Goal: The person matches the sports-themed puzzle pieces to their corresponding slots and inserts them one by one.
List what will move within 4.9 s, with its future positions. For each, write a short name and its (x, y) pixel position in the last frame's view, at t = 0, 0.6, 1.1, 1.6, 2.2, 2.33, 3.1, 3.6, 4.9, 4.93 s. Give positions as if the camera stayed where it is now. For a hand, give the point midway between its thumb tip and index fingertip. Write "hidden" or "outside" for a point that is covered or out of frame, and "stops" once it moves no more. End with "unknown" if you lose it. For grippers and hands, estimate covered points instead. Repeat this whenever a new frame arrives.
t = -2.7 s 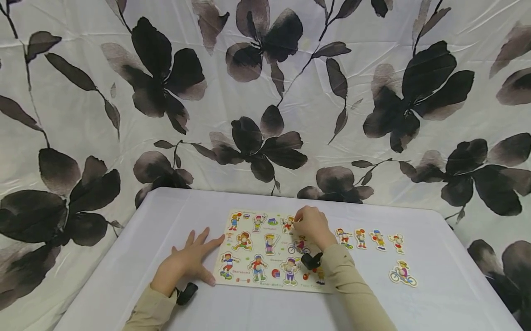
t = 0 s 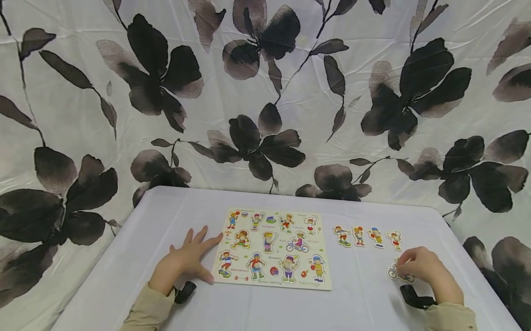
cyclist puzzle piece: (401, 271) (400, 271) (399, 270) (387, 263) (373, 253) (370, 251) (343, 239) (324, 238) (298, 244) (298, 244)

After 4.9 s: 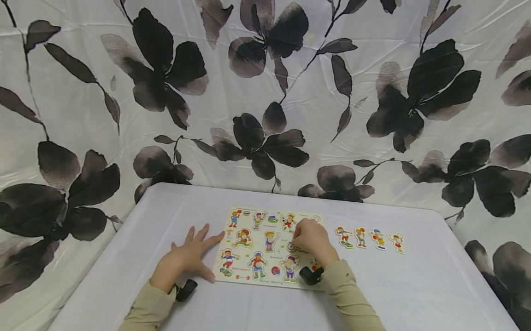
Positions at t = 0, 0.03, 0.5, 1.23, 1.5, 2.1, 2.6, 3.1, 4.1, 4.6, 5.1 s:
skateboarder puzzle piece: (344, 237) (344, 237) (344, 237) (344, 237) (344, 237) (344, 237) (344, 237) (344, 237) (344, 237) (341, 233) (333, 230)
right hand: (287, 240) (288, 240) (289, 242) (288, 242) (289, 242) (296, 237) (315, 229) (330, 227) (335, 233) (331, 230) (323, 226)

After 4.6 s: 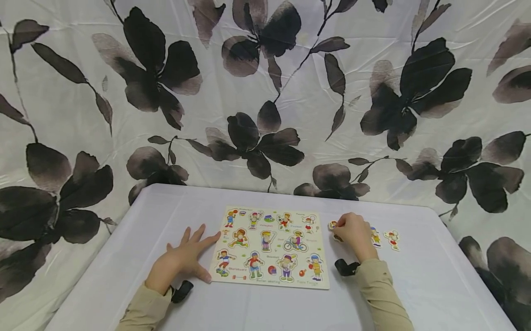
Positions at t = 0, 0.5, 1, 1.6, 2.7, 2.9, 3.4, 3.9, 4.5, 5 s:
skateboarder puzzle piece: (337, 232) (329, 228) (318, 226) (299, 228) (260, 238) (253, 240) (238, 248) (225, 260) stops
right hand: (327, 228) (319, 225) (310, 224) (290, 226) (250, 234) (244, 237) (230, 247) (220, 255) stops

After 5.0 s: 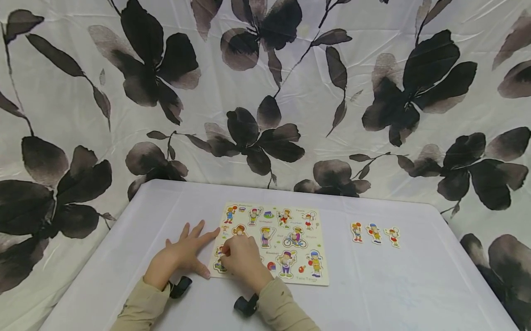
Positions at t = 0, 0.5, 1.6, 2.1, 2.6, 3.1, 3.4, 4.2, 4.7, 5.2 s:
right hand: (217, 254) (217, 254) (217, 255) (218, 254) (234, 242) (255, 232) (271, 227) (313, 218) (338, 217) (351, 226)

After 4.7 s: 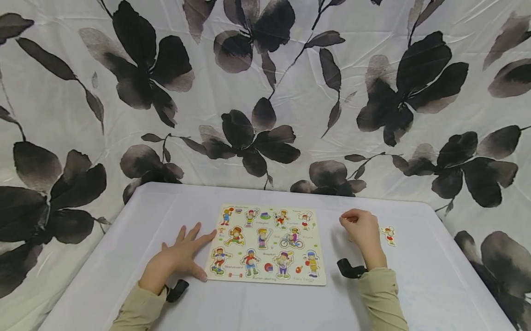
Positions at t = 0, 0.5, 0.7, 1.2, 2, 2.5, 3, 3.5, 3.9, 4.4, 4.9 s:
basketball player puzzle piece: (353, 231) (353, 231) (353, 231) (353, 231) (351, 230) (337, 221) (318, 214) (305, 209) (289, 204) (267, 202) (250, 205)
right hand: (334, 217) (347, 226) (347, 228) (345, 230) (343, 228) (329, 219) (310, 212) (296, 208) (280, 202) (258, 199) (241, 202)

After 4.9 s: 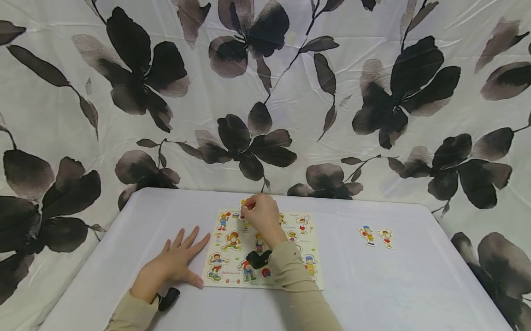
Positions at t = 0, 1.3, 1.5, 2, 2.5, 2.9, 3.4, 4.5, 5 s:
basketball player puzzle piece: (246, 210) (224, 221) stops
right hand: (238, 206) (216, 219) (216, 219) (216, 219) (217, 220) (214, 222) (226, 214) (274, 204) (299, 205)

